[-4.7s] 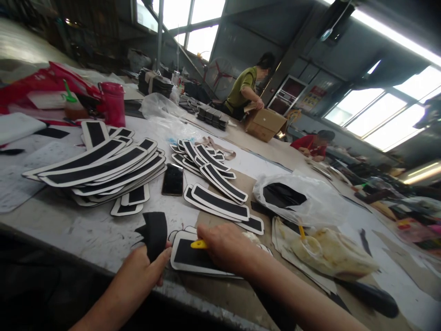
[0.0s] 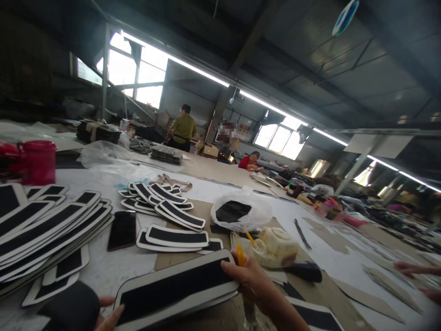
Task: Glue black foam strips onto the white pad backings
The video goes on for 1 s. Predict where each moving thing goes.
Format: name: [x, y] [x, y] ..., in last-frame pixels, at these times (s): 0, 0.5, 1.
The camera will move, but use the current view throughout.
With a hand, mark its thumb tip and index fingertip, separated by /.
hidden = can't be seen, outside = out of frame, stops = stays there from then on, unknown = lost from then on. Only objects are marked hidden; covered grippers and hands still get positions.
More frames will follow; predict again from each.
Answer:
yellow-handled glue brush: [240, 257] [239, 264] [240, 276]
white pad with black strip: [176, 288] [166, 295] [172, 301]
stack of white pad backings: [189, 305] [179, 313] hidden
right hand: [223, 263]/[220, 264] [222, 265]/[226, 270] [222, 275]/[226, 283]

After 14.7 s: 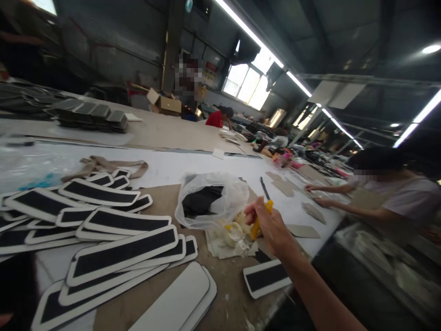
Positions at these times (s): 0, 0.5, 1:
yellow-handled glue brush: [260, 221] [264, 223] [226, 244]
right hand: [261, 199]/[247, 214] [270, 211]/[259, 223] [226, 241]/[226, 238]

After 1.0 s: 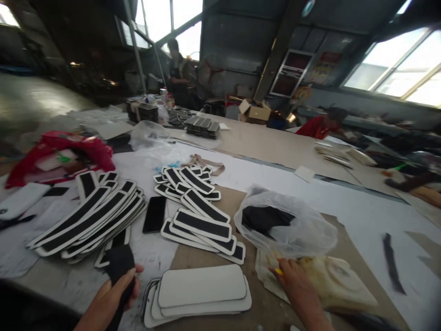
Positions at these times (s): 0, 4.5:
yellow-handled glue brush: [277, 271] [267, 252]
right hand: [278, 269]/[279, 266] [201, 217]/[210, 214]

